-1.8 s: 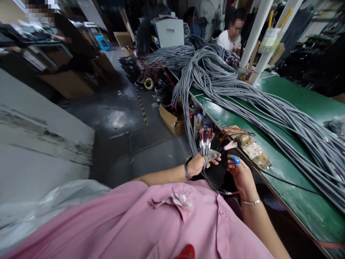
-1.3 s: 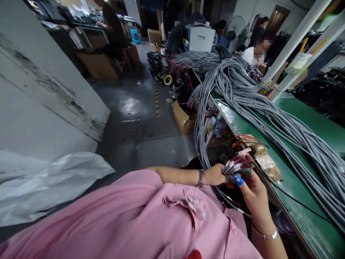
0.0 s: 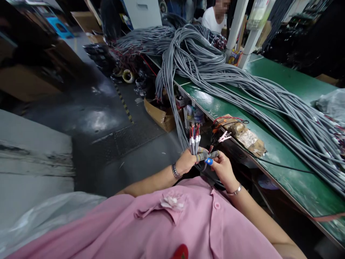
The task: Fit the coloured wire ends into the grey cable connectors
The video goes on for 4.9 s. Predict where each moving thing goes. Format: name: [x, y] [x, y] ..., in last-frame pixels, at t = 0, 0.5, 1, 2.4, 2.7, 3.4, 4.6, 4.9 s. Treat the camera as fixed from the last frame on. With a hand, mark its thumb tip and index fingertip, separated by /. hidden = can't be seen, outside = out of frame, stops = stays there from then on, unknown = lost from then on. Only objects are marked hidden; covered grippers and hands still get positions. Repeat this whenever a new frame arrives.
bunch of grey cables with white sleeves and coloured wire ends: [195, 144] [200, 149] [202, 148] [199, 145] [200, 144] [197, 140] [196, 136] [205, 135]
left hand: [208, 155]/[209, 154] [213, 160]/[212, 162] [215, 161]/[210, 162] [211, 155]/[208, 160] [212, 154]/[208, 160] [210, 149]/[207, 154] [210, 146]/[209, 149] [214, 150]/[211, 153]
right hand: [207, 160]/[212, 158] [213, 155]/[213, 157] [213, 155]/[212, 157] [210, 152]/[207, 151] [211, 151]/[210, 151] [213, 148]/[213, 150] [214, 155]/[213, 154] [234, 142]/[221, 145]

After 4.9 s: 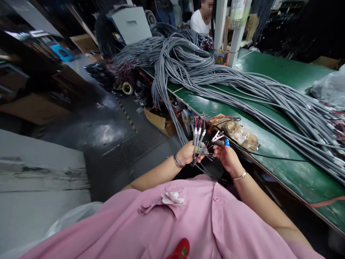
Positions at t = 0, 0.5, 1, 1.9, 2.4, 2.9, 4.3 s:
bunch of grey cables with white sleeves and coloured wire ends: [198, 137] [205, 134] [206, 135] [203, 135] [198, 138] [197, 136] [194, 138]
left hand: [207, 150]/[205, 153] [210, 145]/[213, 147] [211, 145]/[213, 148] [211, 146]/[209, 148] [208, 148]/[207, 151] [210, 145]/[208, 148] [207, 145]/[207, 147]
right hand: [226, 141]/[216, 145] [224, 134]/[215, 138] [223, 133]/[217, 137] [221, 134]/[216, 137] [224, 134]/[217, 138] [224, 134]/[216, 138] [225, 135]/[218, 140]

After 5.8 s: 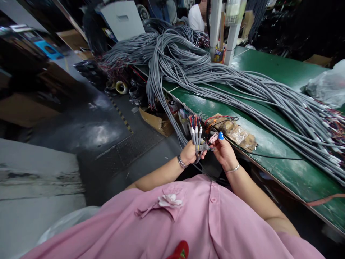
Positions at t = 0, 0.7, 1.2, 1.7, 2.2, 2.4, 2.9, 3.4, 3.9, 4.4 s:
bunch of grey cables with white sleeves and coloured wire ends: [196, 136] [194, 146] [198, 148] [198, 149] [191, 145] stops
left hand: [207, 145]/[206, 148] [206, 153]/[204, 158] [208, 157]/[205, 162] [209, 158]/[207, 161] [204, 151]/[203, 155] [205, 150]/[203, 155] [204, 149]/[202, 153] [203, 147]/[202, 151] [206, 151]/[204, 155] [205, 151]/[203, 155]
right hand: [219, 134]/[215, 137] [211, 153]/[209, 151] [208, 151]/[207, 154] [207, 153]/[207, 155] [208, 150]/[206, 149] [205, 148]/[204, 150] [206, 147]/[207, 150] [208, 148]/[209, 151] [207, 147]/[209, 143] [210, 146]/[212, 145]

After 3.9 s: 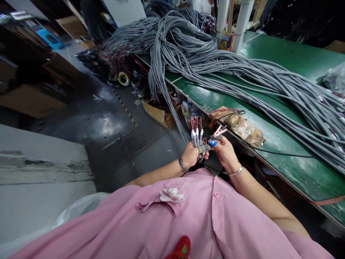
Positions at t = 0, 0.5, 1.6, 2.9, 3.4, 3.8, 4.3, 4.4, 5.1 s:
bunch of grey cables with white sleeves and coloured wire ends: [197, 138] [195, 138] [199, 141] [203, 133] [203, 130] [202, 130] [201, 131] [199, 132] [201, 131]
left hand: [210, 145]/[208, 150] [209, 145]/[206, 150] [210, 149]/[207, 154] [215, 145]/[212, 148] [212, 142]/[211, 144] [212, 140]/[213, 143] [211, 142]/[210, 145] [211, 142]/[208, 146] [213, 140]/[210, 143]
right hand: [211, 142]/[213, 138] [215, 141]/[217, 139] [215, 143]/[215, 139] [231, 128]/[219, 134] [225, 129]/[218, 132] [226, 127]/[219, 131] [230, 129]/[218, 133] [227, 129]/[219, 132] [227, 126]/[219, 130]

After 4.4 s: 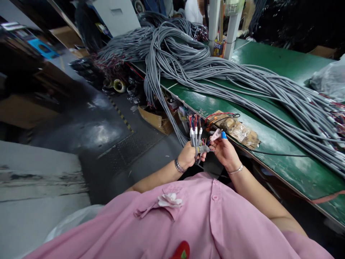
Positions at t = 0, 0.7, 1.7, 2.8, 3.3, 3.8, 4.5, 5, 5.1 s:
bunch of grey cables with white sleeves and coloured wire ends: [196, 137] [198, 135] [193, 136] [193, 138] [194, 137] [191, 140] [195, 138] [195, 144] [196, 145]
right hand: [223, 133]/[215, 136] [223, 129]/[216, 134] [224, 133]/[217, 138] [222, 133]/[216, 136] [222, 131]/[217, 133] [222, 133]/[215, 137] [223, 131]/[216, 134] [212, 148]/[213, 150] [211, 149]/[213, 151]

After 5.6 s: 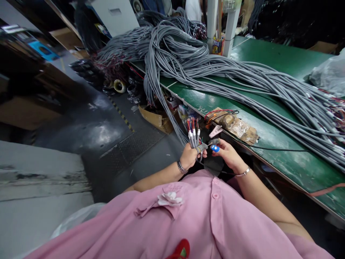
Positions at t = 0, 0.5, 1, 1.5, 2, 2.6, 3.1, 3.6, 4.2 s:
bunch of grey cables with white sleeves and coloured wire ends: [194, 139] [197, 141] [191, 137] [191, 131] [198, 132] [195, 134] [194, 133] [194, 133] [190, 133]
left hand: [207, 145]/[205, 148] [210, 148]/[208, 152] [204, 142]/[205, 146] [206, 139]/[206, 143] [210, 140]/[209, 144] [208, 143]/[207, 146] [208, 138]/[206, 142] [209, 139]/[207, 142] [205, 139]/[204, 141]
right hand: [212, 148]/[211, 144] [208, 143]/[208, 146] [209, 142]/[210, 143] [226, 131]/[217, 135] [220, 127]/[215, 133] [228, 127]/[216, 133] [220, 128]/[215, 130] [223, 127]/[215, 132] [223, 127]/[214, 132]

